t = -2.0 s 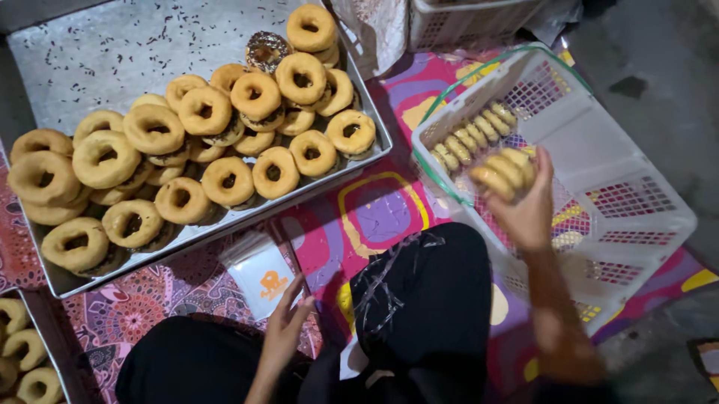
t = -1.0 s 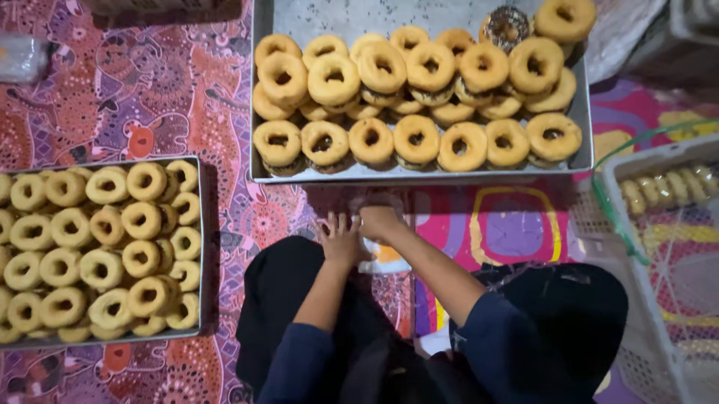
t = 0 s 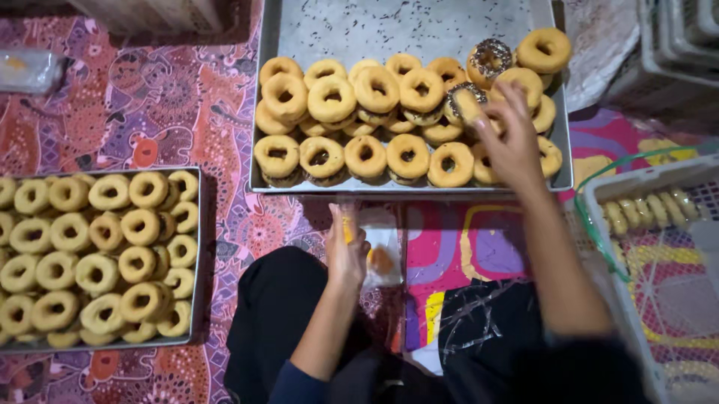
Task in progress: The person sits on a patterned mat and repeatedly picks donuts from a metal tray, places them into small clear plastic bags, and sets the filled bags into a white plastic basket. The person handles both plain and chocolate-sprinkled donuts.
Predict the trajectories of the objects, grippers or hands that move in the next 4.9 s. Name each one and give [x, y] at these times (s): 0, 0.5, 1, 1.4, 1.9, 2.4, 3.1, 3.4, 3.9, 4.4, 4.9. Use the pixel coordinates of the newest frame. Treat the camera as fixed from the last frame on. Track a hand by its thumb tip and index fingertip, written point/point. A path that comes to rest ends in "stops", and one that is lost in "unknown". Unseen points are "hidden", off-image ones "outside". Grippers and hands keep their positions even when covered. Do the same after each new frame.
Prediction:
chocolate-sprinkled donut: [471, 109] [432, 286] [423, 285] [419, 289] [418, 388] [414, 381] [287, 297] [316, 312] [433, 235] stops
clear plastic bag with orange logo: [348, 228] [378, 243] [417, 270] [416, 294] [427, 389] [416, 383] [286, 298] [315, 312] [433, 234] stops
clear plastic bag with orange logo: hidden hidden hidden hidden hidden hidden hidden hidden [373, 245] [360, 236] [359, 213]
left hand: [328, 208]/[351, 220] [381, 232]/[392, 226] [417, 279]/[417, 254] [417, 301]/[402, 265] [404, 367]/[416, 352] [404, 385]/[422, 376] [268, 332]/[268, 327] [301, 341]/[301, 327] [367, 262]/[355, 218] [347, 228]/[335, 220] [342, 205]/[366, 201]
right hand: [482, 131]/[489, 107] [463, 297]/[436, 273] [449, 317]/[447, 274] [447, 306]/[442, 289] [475, 305]/[484, 304] [456, 301]/[462, 288] [320, 299]/[316, 303] [332, 314]/[336, 301] [386, 232]/[389, 226] [366, 261]/[353, 238] [507, 111]/[517, 101]

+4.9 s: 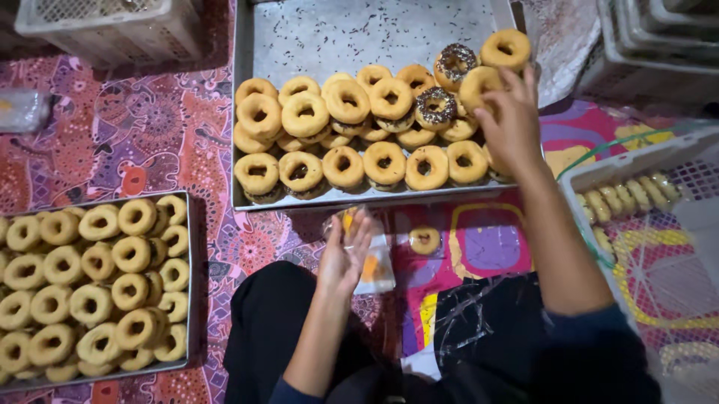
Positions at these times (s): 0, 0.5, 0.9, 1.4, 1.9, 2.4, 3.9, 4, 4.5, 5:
chocolate-sprinkled donut: [482, 89] [410, 286] [399, 273] [432, 366] [392, 382] [295, 334] [425, 244] stops
clear plastic bag with orange logo: [349, 226] [397, 260] [394, 266] [429, 364] [392, 376] [295, 333] [425, 244] stops
chocolate-sprinkled donut: [390, 99] [390, 99] [390, 99] [390, 99] [390, 99] [390, 99] [390, 99] [390, 98] [395, 284] [405, 305]
clear plastic bag with orange logo: hidden hidden hidden hidden hidden hidden [308, 243] [315, 241] [360, 254] [388, 278]
left hand: [332, 220]/[356, 214] [394, 253]/[392, 233] [402, 277]/[406, 268] [417, 336]/[420, 330] [376, 340]/[401, 334] [278, 352]/[276, 345] [298, 236]/[315, 228] [301, 234]/[323, 224] [346, 235]/[362, 227] [386, 277]/[360, 238]
right hand: [481, 119]/[489, 108] [436, 278]/[415, 264] [420, 303]/[437, 268] [437, 325]/[437, 311] [393, 368]/[390, 356] [315, 328]/[317, 327] [388, 141]/[390, 121] [397, 117]/[404, 108] [422, 285]/[408, 266] [431, 290]/[419, 267]

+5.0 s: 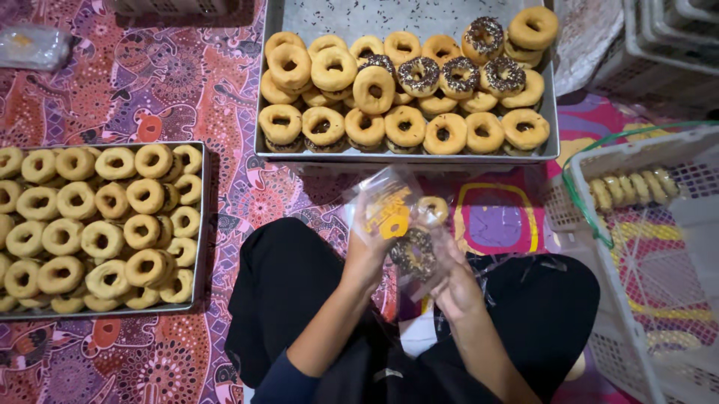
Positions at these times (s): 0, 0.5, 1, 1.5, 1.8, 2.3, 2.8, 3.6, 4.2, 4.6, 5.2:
chocolate-sprinkled donut: [433, 211] [433, 211] [433, 211] [433, 211] [433, 211] [433, 211] [433, 211] [590, 229] hidden hidden hidden
clear plastic bag with orange logo: [433, 211] [433, 211] [433, 211] [433, 211] [433, 211] [433, 211] [433, 211] [590, 229] hidden hidden hidden
chocolate-sprinkled donut: [415, 251] [380, 227] [294, 230] [389, 272] [420, 326] [382, 326] [342, 269] [601, 209] hidden hidden hidden
clear plastic bag with orange logo: [400, 228] [378, 235] [304, 242] [390, 266] [427, 322] [383, 320] [342, 271] [594, 213] hidden hidden hidden
left hand: [400, 222]/[377, 187] [377, 238]/[388, 234] [302, 234]/[306, 228] [376, 250]/[385, 243] [409, 307]/[420, 304] [360, 274]/[377, 275] [330, 291]/[324, 280] [361, 238]/[360, 230] [291, 254]/[284, 236] [345, 218]/[332, 202] [361, 242]/[341, 202]
right hand: [439, 244]/[429, 224] [406, 267]/[401, 247] [387, 233]/[380, 209] [408, 247]/[400, 235] [455, 262]/[459, 248] [391, 289]/[381, 288] [364, 279]/[364, 266] [578, 255]/[561, 236] [679, 215]/[684, 215] [376, 220]/[396, 200] [363, 212]/[368, 203]

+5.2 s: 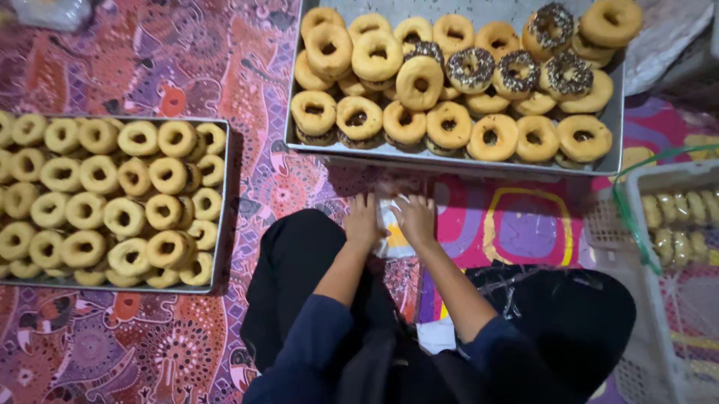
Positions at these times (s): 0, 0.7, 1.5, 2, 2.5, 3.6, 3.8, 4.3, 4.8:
chocolate-sprinkled donut: [566, 76] [566, 76] [566, 76] [492, 235] [425, 237] [363, 352] [294, 268] [444, 219] [455, 221]
clear plastic bag with orange logo: [394, 227] [403, 265] [350, 216] [422, 210] [425, 248] [361, 348] [293, 269] [444, 219] [455, 221]
clear plastic bag with orange logo: hidden hidden hidden hidden hidden hidden hidden [392, 221] [401, 234]
left hand: [388, 237]/[371, 193] [401, 234]/[416, 224] [347, 207]/[367, 193] [391, 189]/[418, 177] [430, 228]/[434, 217] [338, 305]/[349, 306] [279, 309]/[286, 308] [389, 243]/[382, 217] [388, 240]/[380, 203]
right hand: [393, 207]/[399, 197] [409, 274]/[410, 258] [501, 176]/[524, 140] [489, 252]/[587, 187] [467, 282]/[496, 253] [376, 300]/[364, 300] [336, 291]/[335, 289] [450, 223]/[467, 216] [388, 226]/[389, 223]

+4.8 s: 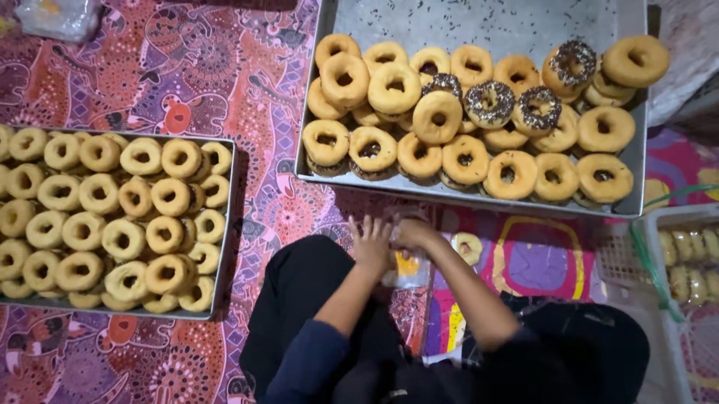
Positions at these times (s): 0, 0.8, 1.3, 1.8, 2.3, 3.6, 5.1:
chocolate-sprinkled donut: [437, 118] [440, 275] [419, 269] outside outside [474, 252] [474, 252]
clear plastic bag with orange logo: [407, 256] [376, 240] [421, 287] outside outside [474, 252] [474, 252]
chocolate-sprinkled donut: [344, 79] [344, 79] [344, 79] [344, 79] [344, 79] [344, 79] [427, 344]
clear plastic bag with orange logo: hidden hidden hidden hidden hidden [409, 257] [424, 327]
left hand: [393, 259]/[386, 220] [343, 206]/[371, 195] [428, 290]/[425, 259] [433, 379]/[441, 359] [379, 365]/[394, 349] [389, 240]/[370, 211] [410, 307]/[420, 294]
right hand: [393, 245]/[395, 241] [463, 256]/[435, 233] [443, 316]/[474, 276] [456, 373]/[455, 353] [392, 364]/[384, 356] [387, 244]/[389, 227] [448, 313]/[439, 302]

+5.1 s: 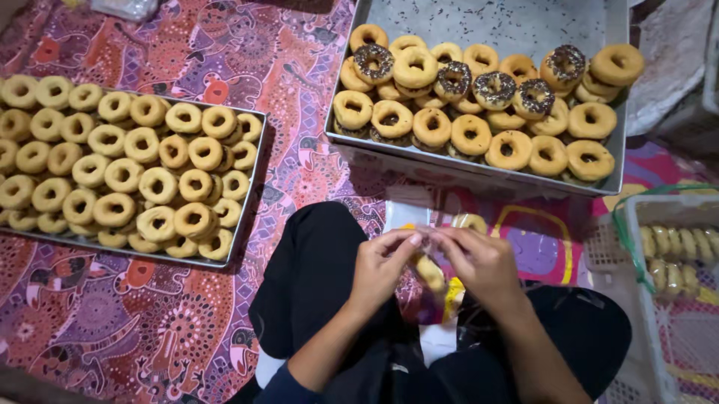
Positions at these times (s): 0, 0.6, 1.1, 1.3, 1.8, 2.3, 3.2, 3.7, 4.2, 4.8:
chocolate-sprinkled donut: [428, 270] [430, 322] [330, 252] [374, 274] [477, 228] stops
clear plastic bag with orange logo: [425, 264] [425, 321] [329, 255] [373, 277] [477, 228] stops
chocolate-sprinkled donut: [415, 67] [415, 67] [415, 67] [415, 67] [415, 67] [415, 67] [413, 224] [420, 277] [435, 337] [344, 259]
clear plastic bag with orange logo: hidden hidden hidden hidden [410, 241] [353, 212] [403, 206] [419, 266] [433, 337] [337, 263]
left hand: [415, 240]/[424, 233] [425, 303]/[439, 292] [313, 274]/[311, 270] [357, 293]/[352, 275] [401, 247]/[394, 206] [334, 188]/[352, 185] [407, 196]/[403, 179] [403, 249]/[415, 247] [440, 330]/[443, 329] [317, 279]/[316, 273]
right hand: [447, 243]/[440, 232] [426, 336]/[421, 324] [350, 270]/[352, 270] [387, 279]/[392, 266] [402, 222]/[402, 217] [385, 218]/[375, 196] [431, 231]/[432, 203] [436, 255]/[434, 242] [448, 344]/[432, 300] [358, 270]/[359, 265]

